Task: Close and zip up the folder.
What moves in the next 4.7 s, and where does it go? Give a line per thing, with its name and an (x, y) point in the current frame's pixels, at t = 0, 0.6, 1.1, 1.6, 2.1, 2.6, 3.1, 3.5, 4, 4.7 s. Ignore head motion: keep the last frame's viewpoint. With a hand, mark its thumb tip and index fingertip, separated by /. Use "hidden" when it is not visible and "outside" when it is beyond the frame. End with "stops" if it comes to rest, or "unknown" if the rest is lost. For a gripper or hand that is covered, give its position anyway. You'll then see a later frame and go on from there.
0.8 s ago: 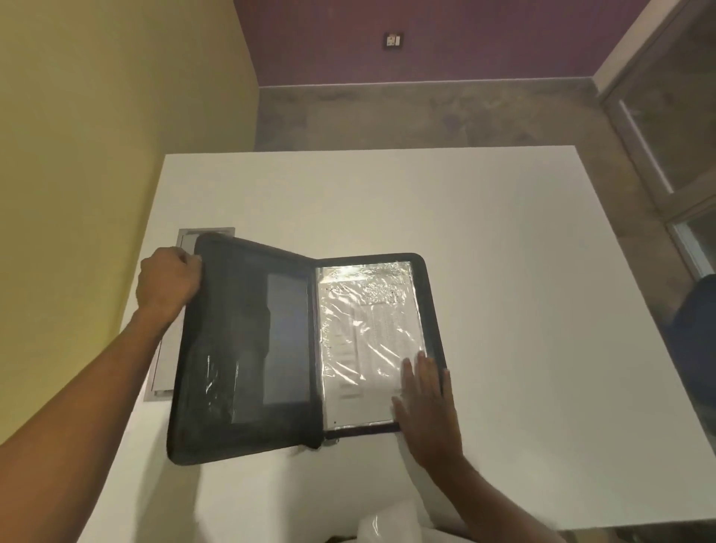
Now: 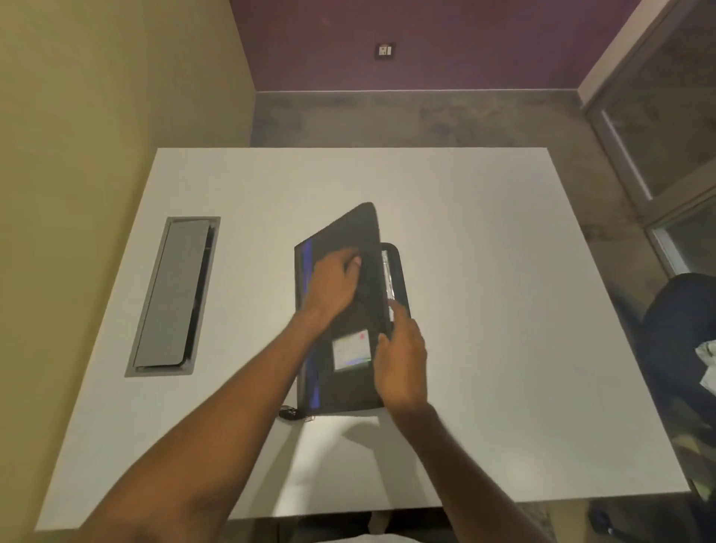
left hand: (355, 260)/(358, 254) (369, 361)/(367, 332) (300, 427)/(298, 413) (298, 418)/(304, 420) (295, 418)/(303, 421) (343, 429)/(343, 381) (392, 404)/(396, 358) (381, 406)/(388, 367) (366, 418)/(373, 380) (375, 398)/(374, 368)
right hand: (390, 334)/(392, 298) (397, 377)/(412, 338) (328, 432)/(328, 421) (312, 426)/(310, 427) (325, 425)/(331, 427) (398, 414)/(397, 420) (405, 410)/(408, 409) (445, 389)/(452, 387) (426, 325)/(431, 328) (411, 271)/(416, 276)

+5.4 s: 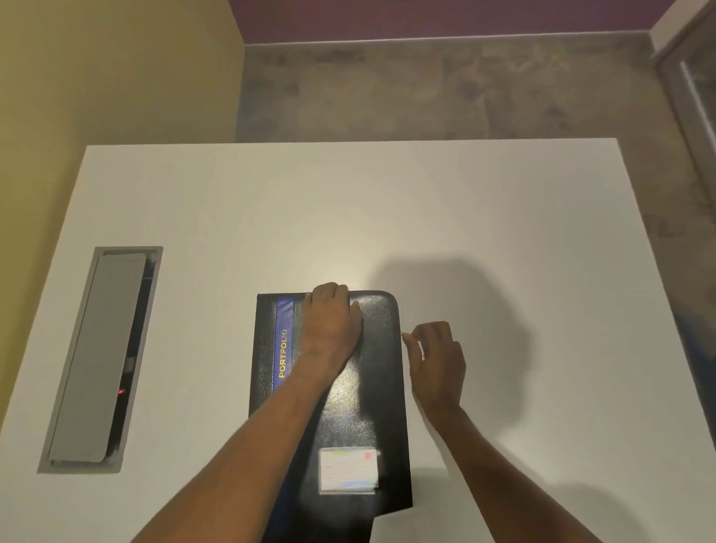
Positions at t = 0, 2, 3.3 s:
black zippered portfolio folder: (330, 409) (328, 415) (278, 311)
left hand: (350, 302)/(345, 297) (311, 334)/(298, 304) (230, 328)/(207, 308)
right hand: (413, 335)/(414, 342) (324, 293)/(332, 263) (325, 336)/(355, 313)

